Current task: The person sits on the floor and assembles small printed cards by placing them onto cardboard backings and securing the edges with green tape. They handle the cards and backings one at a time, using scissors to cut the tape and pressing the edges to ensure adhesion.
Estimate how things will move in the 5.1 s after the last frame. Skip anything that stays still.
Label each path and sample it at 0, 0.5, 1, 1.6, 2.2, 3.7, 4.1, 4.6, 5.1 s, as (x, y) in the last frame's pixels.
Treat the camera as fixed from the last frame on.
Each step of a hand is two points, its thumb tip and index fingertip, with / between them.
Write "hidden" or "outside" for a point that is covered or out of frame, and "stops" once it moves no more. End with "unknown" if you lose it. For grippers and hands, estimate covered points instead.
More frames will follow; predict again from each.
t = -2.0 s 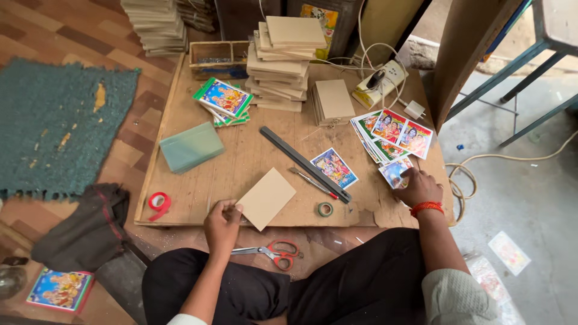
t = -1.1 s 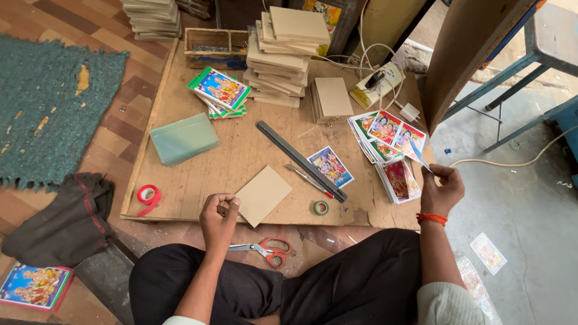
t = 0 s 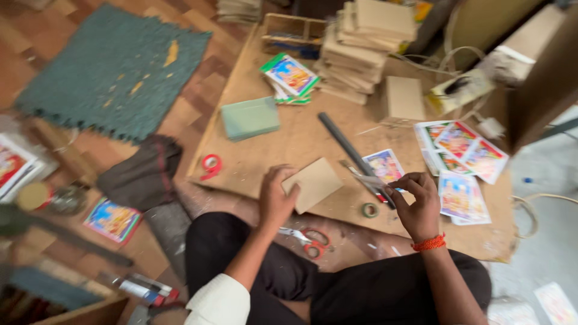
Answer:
blue printed deity card: (372, 181) (301, 169) (313, 167) (311, 167) (310, 168) (305, 167) (303, 166) (301, 168) (305, 161)
tan cardboard backing: (312, 184) (296, 167) (311, 166) (311, 167) (310, 168) (305, 167) (303, 166) (301, 168) (305, 161)
green tape roll: (369, 210) (369, 210) (369, 210) (369, 210) (369, 210) (369, 210) (369, 210) (361, 207) (317, 219)
left hand: (298, 184)/(295, 173) (272, 168)/(266, 153) (290, 167)/(289, 158) (294, 164)/(291, 153) (291, 166)/(287, 154) (284, 164)/(281, 152) (281, 163)/(280, 153) (273, 170)/(275, 156) (303, 200)/(302, 194)
right hand: (388, 189)/(393, 183) (312, 180)/(303, 175) (334, 159)/(338, 152) (332, 162)/(336, 154) (332, 166)/(335, 157) (327, 163)/(331, 155) (350, 166)/(350, 160) (348, 187)/(353, 182) (310, 200)/(312, 190)

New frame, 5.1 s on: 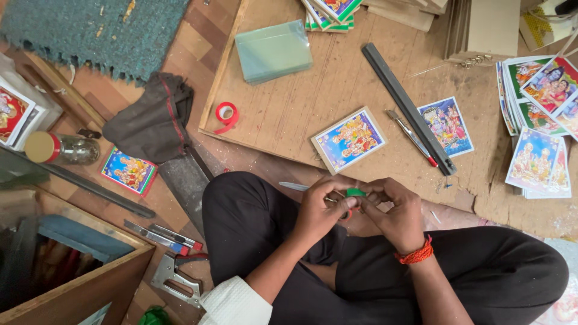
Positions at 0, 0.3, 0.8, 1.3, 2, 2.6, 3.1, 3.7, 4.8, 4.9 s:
green tape roll: (356, 193) (361, 188) (353, 188) (352, 180) (349, 182) (343, 185) hidden hidden (340, 185) (339, 184)
left hand: (353, 201)/(351, 192) (353, 192)/(353, 180) (320, 145)/(318, 144) (320, 133)/(317, 132) (319, 135)/(316, 134) (320, 144)/(309, 124) (320, 156)/(308, 136) (273, 123)/(268, 120) (321, 182)/(325, 176) (321, 182)/(326, 174)
right hand: (362, 201)/(367, 188) (362, 194)/(369, 184) (347, 190)/(348, 183) (349, 184)/(347, 170) (345, 188)/(345, 173) (342, 190)/(336, 174) (338, 203)/(335, 182) (336, 201)/(330, 181) (339, 194)/(351, 155) (339, 196)/(346, 153)

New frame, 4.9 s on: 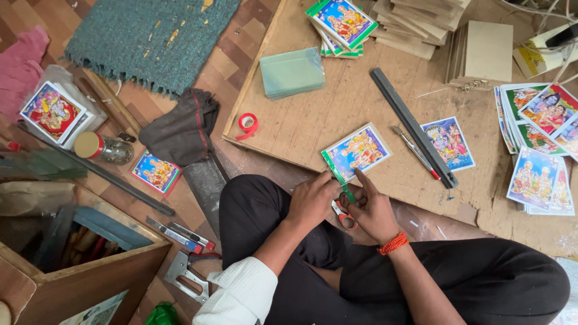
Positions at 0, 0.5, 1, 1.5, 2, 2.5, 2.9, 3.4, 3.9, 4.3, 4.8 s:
blue printed deity card: (357, 153) (355, 155) (348, 157) (369, 154) (367, 163) (367, 163) (367, 163) (367, 163) (364, 154) (358, 151) (360, 157)
tan cardboard backing: (357, 153) (355, 155) (348, 157) (369, 154) (367, 163) (367, 163) (367, 163) (367, 163) (364, 154) (358, 151) (360, 157)
green tape roll: (349, 195) (370, 190) (364, 222) (365, 184) (358, 200) (374, 208) (373, 205) (369, 205) hidden hidden hidden
left hand: (331, 192)/(336, 185) (307, 151)/(306, 144) (326, 142)/(332, 120) (348, 149)/(347, 156) (355, 201)/(355, 195) (336, 174)/(334, 173) (336, 172)/(334, 172) (336, 171)/(334, 169) (329, 168)/(326, 151) (332, 184)/(334, 161) (335, 171)/(324, 156)
right hand: (348, 206)/(356, 167) (378, 193)/(395, 156) (369, 215)/(361, 190) (370, 194)/(371, 181) (366, 208)/(365, 196) (370, 213)/(370, 204) (371, 209)/(368, 203) (368, 208)/(365, 200) (375, 190)/(372, 171) (365, 176)/(365, 147) (362, 194)/(345, 169)

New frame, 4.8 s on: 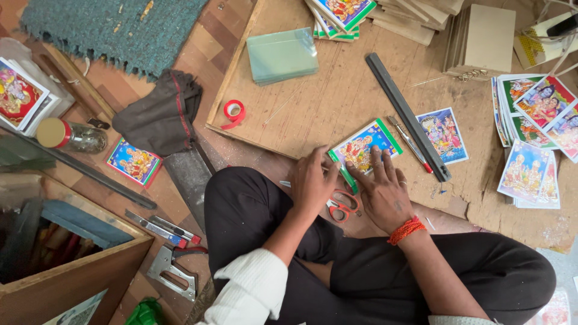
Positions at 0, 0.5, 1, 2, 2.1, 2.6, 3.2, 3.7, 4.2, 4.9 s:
blue printed deity card: (365, 150) (370, 152) (370, 162) (367, 155) (369, 156) (372, 156) (375, 158) (380, 159) (350, 108) outside
tan cardboard backing: (365, 150) (370, 152) (370, 162) (367, 155) (369, 156) (372, 156) (375, 158) (381, 159) (350, 108) outside
green tape roll: hidden hidden hidden (349, 195) (350, 195) (350, 198) (394, 198) (395, 192) (404, 176) (393, 180)
left hand: (338, 165)/(327, 149) (347, 169)/(336, 139) (329, 177)/(325, 143) (328, 209)/(337, 199) (329, 211)/(340, 202) (336, 203)/(340, 200) (327, 162)/(329, 144) (381, 201)/(377, 165) (362, 123)/(355, 112) (316, 139)/(324, 129)
right hand: (365, 189)/(349, 163) (367, 190)/(354, 164) (368, 213)/(384, 192) (351, 203)/(369, 173) (354, 204)/(371, 172) (357, 205)/(373, 174) (405, 207)/(437, 170) (427, 210)/(457, 177) (450, 190)/(486, 158) (471, 129)/(494, 111)

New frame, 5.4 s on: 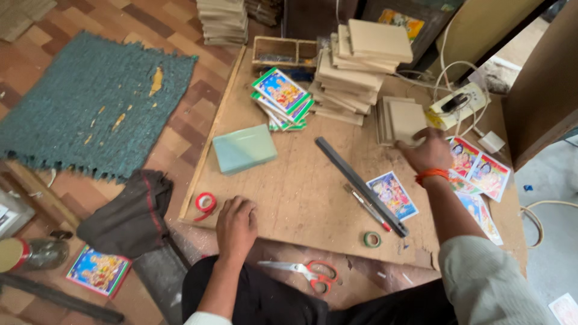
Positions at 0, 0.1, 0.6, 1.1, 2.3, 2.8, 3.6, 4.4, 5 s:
tan cardboard backing: (407, 121) (412, 121) (309, 236) (324, 248) (342, 215) (342, 220) (335, 232) stops
blue printed deity card: (475, 212) (475, 212) (475, 212) (474, 222) (331, 234) (330, 237) (333, 232) stops
left hand: (251, 214)/(253, 208) (248, 217)/(248, 211) (285, 261)/(281, 243) (314, 277)/(294, 241) (323, 269)/(311, 251) (315, 261)/(308, 242) (320, 233)/(314, 228) stops
right hand: (391, 139)/(415, 135) (409, 143)/(418, 146) (371, 286)/(370, 256) (482, 256)/(517, 220) (346, 256)/(371, 231) (367, 239)/(367, 225) (363, 238)/(368, 219) (371, 229)/(374, 224) (370, 230)/(373, 226)

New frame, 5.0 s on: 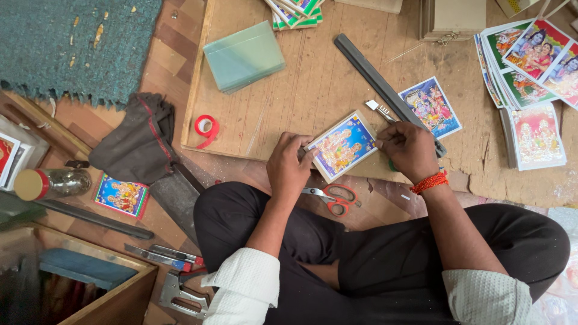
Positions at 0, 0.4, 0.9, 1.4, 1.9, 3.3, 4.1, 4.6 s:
green tape roll: (394, 165) (394, 165) (394, 165) (397, 164) (352, 197) (341, 197) (337, 195) (345, 198)
left hand: (316, 150)/(311, 141) (315, 150)/(310, 141) (312, 149)/(307, 140) (302, 147)/(301, 140) (344, 212)/(339, 195) (303, 151)/(301, 150) (315, 163)/(297, 128) (315, 168)/(301, 161)
right hand: (379, 142)/(384, 136) (378, 142)/(384, 138) (392, 140)/(392, 130) (398, 164)/(401, 152) (352, 205)/(356, 196) (333, 201)/(334, 192) (330, 202)/(327, 193) (342, 210)/(336, 198)

